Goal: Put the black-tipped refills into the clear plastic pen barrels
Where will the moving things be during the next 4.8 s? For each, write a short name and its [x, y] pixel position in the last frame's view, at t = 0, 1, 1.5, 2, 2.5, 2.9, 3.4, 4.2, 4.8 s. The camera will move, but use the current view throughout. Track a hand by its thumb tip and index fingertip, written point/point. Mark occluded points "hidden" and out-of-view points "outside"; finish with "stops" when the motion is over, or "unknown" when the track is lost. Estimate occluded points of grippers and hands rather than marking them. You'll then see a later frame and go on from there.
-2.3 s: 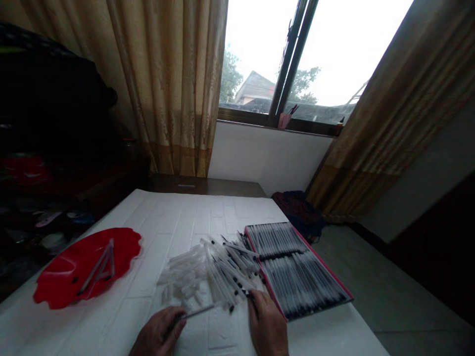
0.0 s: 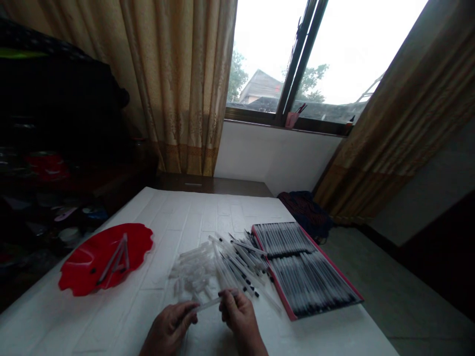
clear plastic pen barrel: [206, 306] [186, 296] [182, 293] [182, 294] [181, 291] [179, 291] [208, 305] [213, 303] [212, 303]
black-tipped pen refill: hidden hidden hidden hidden [289, 284] [291, 284] [218, 305] stops
left hand: [195, 314]/[198, 306] [190, 295]/[195, 284] [183, 295]/[192, 282] [183, 295]/[188, 281] [182, 295]/[186, 280] [183, 295]/[187, 280] [195, 312]/[197, 300] [196, 310]/[198, 302] [195, 310]/[195, 303]
right hand: [225, 290]/[219, 297] [245, 274]/[243, 274] [245, 281]/[242, 279] [284, 285]/[280, 282] [297, 295]/[295, 296] [296, 291]/[290, 294] [231, 302]/[228, 299] [239, 297]/[235, 302] [238, 301]/[235, 299]

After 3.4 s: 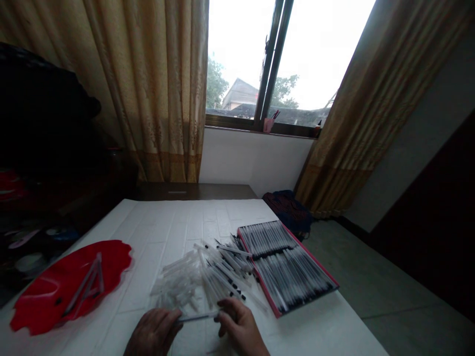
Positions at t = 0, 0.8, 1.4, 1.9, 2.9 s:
right hand: [216, 310]/[214, 308] [224, 303]/[222, 310] [223, 308]/[221, 307] [227, 305]/[224, 304] [228, 304]/[225, 303]

